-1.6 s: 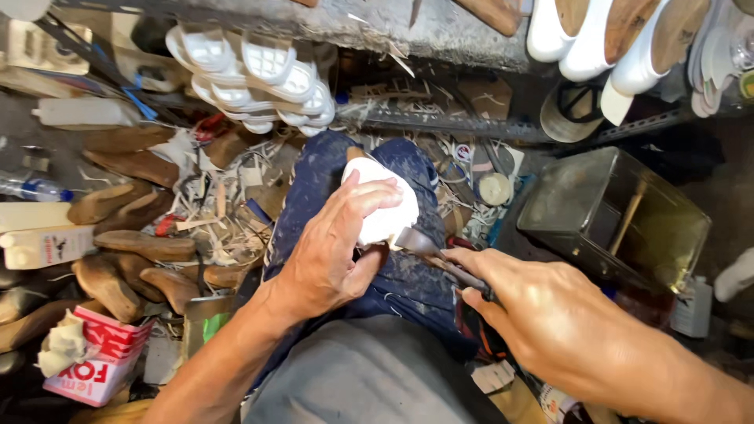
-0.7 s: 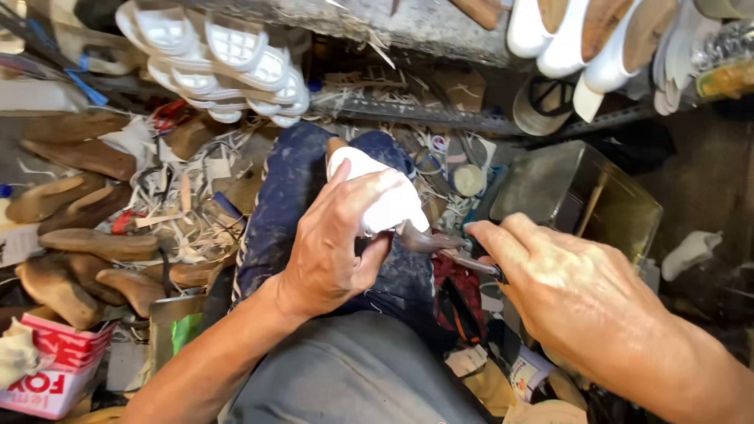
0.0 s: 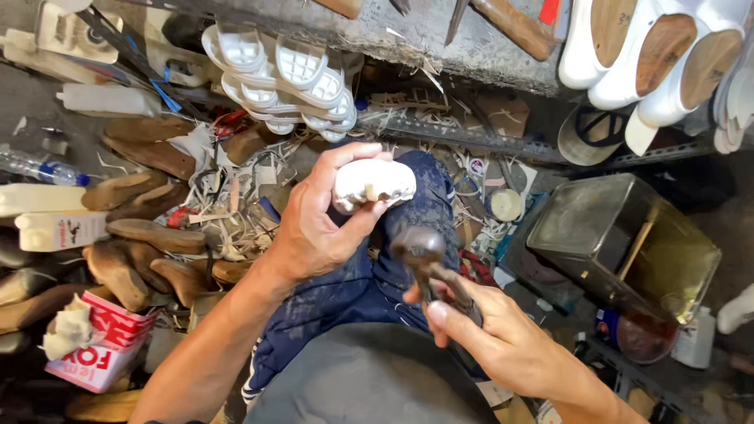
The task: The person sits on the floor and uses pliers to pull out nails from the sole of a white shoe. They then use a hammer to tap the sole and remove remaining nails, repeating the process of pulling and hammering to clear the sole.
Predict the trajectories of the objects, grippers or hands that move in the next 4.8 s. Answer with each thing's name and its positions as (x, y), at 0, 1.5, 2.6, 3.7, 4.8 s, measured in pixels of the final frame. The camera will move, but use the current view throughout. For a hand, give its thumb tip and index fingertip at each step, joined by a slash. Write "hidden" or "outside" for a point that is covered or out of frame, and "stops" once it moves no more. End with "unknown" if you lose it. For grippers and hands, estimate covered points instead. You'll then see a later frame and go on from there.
white shoe on a wooden last: (375, 185) (404, 197) (376, 206) (380, 185) (389, 250)
metal pliers: (434, 271) (422, 258) (390, 283) (384, 243) (459, 275)
left hand: (382, 204)/(372, 144) (394, 229)/(393, 199) (360, 268)/(374, 217) (339, 199)/(339, 167) (401, 197)/(407, 157)
right hand: (431, 305)/(403, 286) (426, 283)/(415, 256) (408, 302)/(395, 276) (402, 266)/(399, 241) (458, 293)/(452, 280)

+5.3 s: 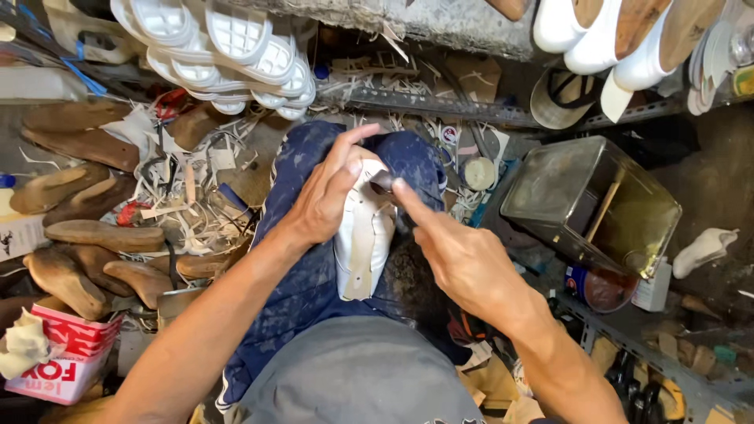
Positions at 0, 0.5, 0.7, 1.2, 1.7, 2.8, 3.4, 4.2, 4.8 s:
white shoe on a wooden last: (365, 230) (353, 230) (354, 207) (350, 258) (311, 252) (355, 237) (355, 251) (358, 250) (353, 256)
metal pliers: (397, 197) (478, 246) (469, 229) (457, 253) (468, 244) hidden hidden hidden hidden
left hand: (359, 168)/(379, 129) (345, 226)/(341, 192) (283, 179)/(336, 145) (273, 211)/(364, 198) (245, 197)/(295, 168) (317, 209)/(371, 204) (330, 222)/(367, 224) (331, 221)/(381, 225) (327, 220)/(362, 225)
right hand: (426, 234)/(406, 186) (467, 253)/(454, 236) (449, 252)/(440, 236) (454, 247)/(445, 233) (457, 249)/(451, 239) (409, 317)/(415, 267) (384, 320)/(399, 262) (370, 316)/(392, 261) (375, 320)/(395, 258)

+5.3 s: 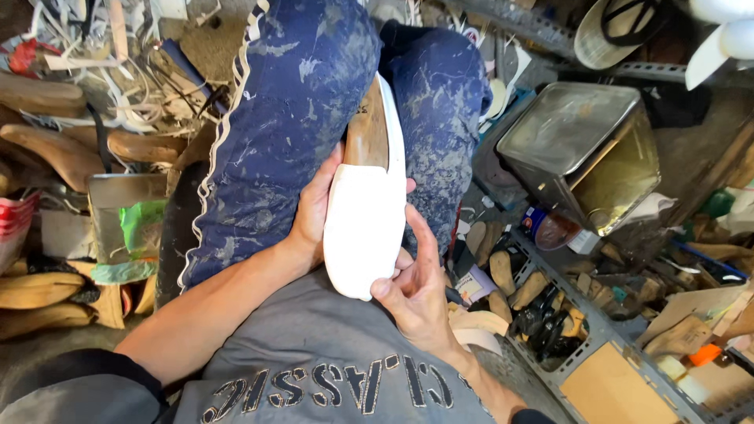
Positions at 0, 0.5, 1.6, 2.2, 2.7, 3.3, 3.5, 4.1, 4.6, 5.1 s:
white shoe on a wooden last: (368, 194) (362, 177) (403, 221) (374, 192) (400, 184) (384, 174) (377, 183) (363, 196) (365, 206) (356, 190)
metal pliers: hidden hidden (401, 253) (383, 249) (389, 227) (434, 296) (415, 262) (390, 258) (393, 257) (386, 220)
left hand: (343, 148)/(392, 162) (338, 135)/(379, 139) (409, 256)/(402, 172) (304, 217)/(311, 137) (323, 214)/(329, 134) (300, 173)/(311, 108) (309, 193)/(324, 131) (314, 238)/(324, 186) (321, 253)/(336, 202) (305, 227)/(323, 161)
right hand: (380, 280)/(416, 207) (444, 275)/(461, 201) (420, 267)/(422, 250) (385, 275)/(363, 243) (396, 260)/(388, 282) (430, 294)/(386, 265) (400, 292)/(378, 252) (391, 288)/(375, 270) (397, 303)/(404, 288) (394, 254)/(397, 221)

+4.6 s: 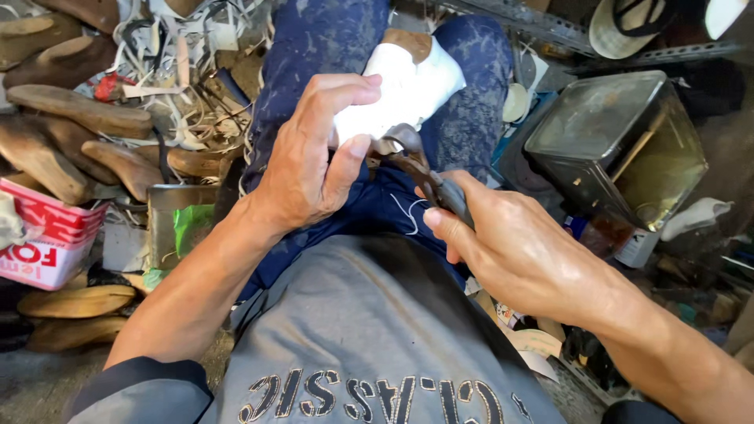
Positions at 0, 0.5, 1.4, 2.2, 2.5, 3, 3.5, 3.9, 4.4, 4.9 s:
white shoe on a wooden last: (398, 92) (390, 76) (401, 62) (408, 71) (413, 72) (412, 76) (412, 71) (407, 63) (405, 70) (394, 80)
metal pliers: (426, 174) (418, 148) (421, 180) (406, 186) (419, 174) (420, 177) (406, 173) (395, 164) (398, 173) (414, 173)
left hand: (360, 139)/(372, 96) (346, 105)/(359, 60) (374, 89)/(368, 46) (366, 97)/(369, 55) (368, 103)/(373, 61) (371, 115)/(373, 76) (365, 106)/(368, 68) (361, 93)/(356, 57) (377, 114)/(365, 73) (381, 116)/(359, 75)
right hand: (433, 216)/(439, 211) (427, 178)/(428, 151) (428, 212)/(431, 197) (418, 223)/(408, 178) (429, 205)/(404, 202) (432, 218)/(416, 207) (412, 210)/(405, 203) (395, 193)/(389, 168) (404, 189)/(403, 196) (432, 204)/(424, 167)

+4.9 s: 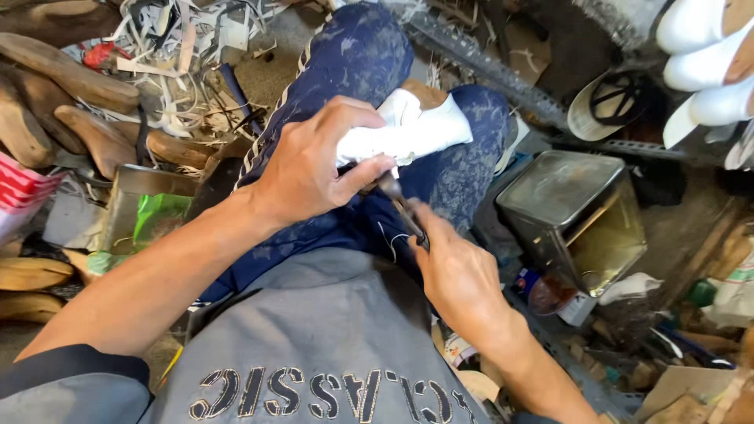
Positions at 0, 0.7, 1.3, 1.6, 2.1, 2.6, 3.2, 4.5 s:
white shoe on a wooden last: (406, 130) (422, 117) (417, 129) (421, 130) (419, 127) (412, 137) (405, 133) (422, 138)
metal pliers: (403, 210) (429, 250) stops
wooden-handled hammer: hidden outside outside outside outside outside outside (479, 156)
left hand: (388, 159)/(375, 118) (378, 130)/(384, 72) (375, 129)/(368, 67) (382, 130)/(374, 70) (407, 144)/(404, 82) (401, 178)/(410, 106) (398, 173)/(407, 105) (397, 169)/(396, 91)
right hand: (415, 242)/(413, 205) (523, 178)/(527, 150) outside outside (517, 56)/(511, 77) (420, 143)/(421, 166) (407, 148)/(410, 164) (465, 185)/(452, 162)

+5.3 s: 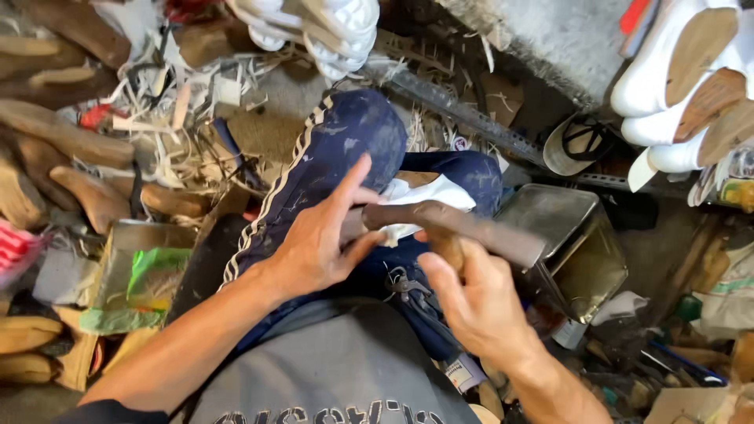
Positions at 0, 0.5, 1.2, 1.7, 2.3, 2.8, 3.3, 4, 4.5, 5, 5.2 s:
white shoe on a wooden last: (410, 203) (410, 207) (382, 222) (392, 228) (391, 217) (383, 224) (386, 212) (388, 219) (395, 221) (401, 216) (405, 210)
wooden-handled hammer: (448, 230) (442, 232) (495, 191) (449, 215) (432, 250) (491, 288) (426, 253) (477, 246) (549, 214) (459, 247) (418, 251)
left hand: (384, 235)/(361, 157) (381, 238)/(360, 159) (361, 235)/(329, 144) (374, 243)/(342, 156) (364, 227)/(344, 139) (361, 231)/(340, 135) (324, 186)/(336, 126) (345, 198)/(345, 129) (365, 218)/(373, 209) (361, 216)/(363, 213) (355, 212)/(355, 212)
right hand: (441, 258)/(428, 235) (442, 250)/(433, 239) (457, 229)/(449, 217) (424, 251)/(440, 245) (436, 269)/(430, 247) (429, 266)/(412, 222) (399, 273)/(401, 247) (449, 253)/(442, 239) (541, 232)/(530, 202) (428, 248)/(430, 240) (397, 247)/(406, 244)

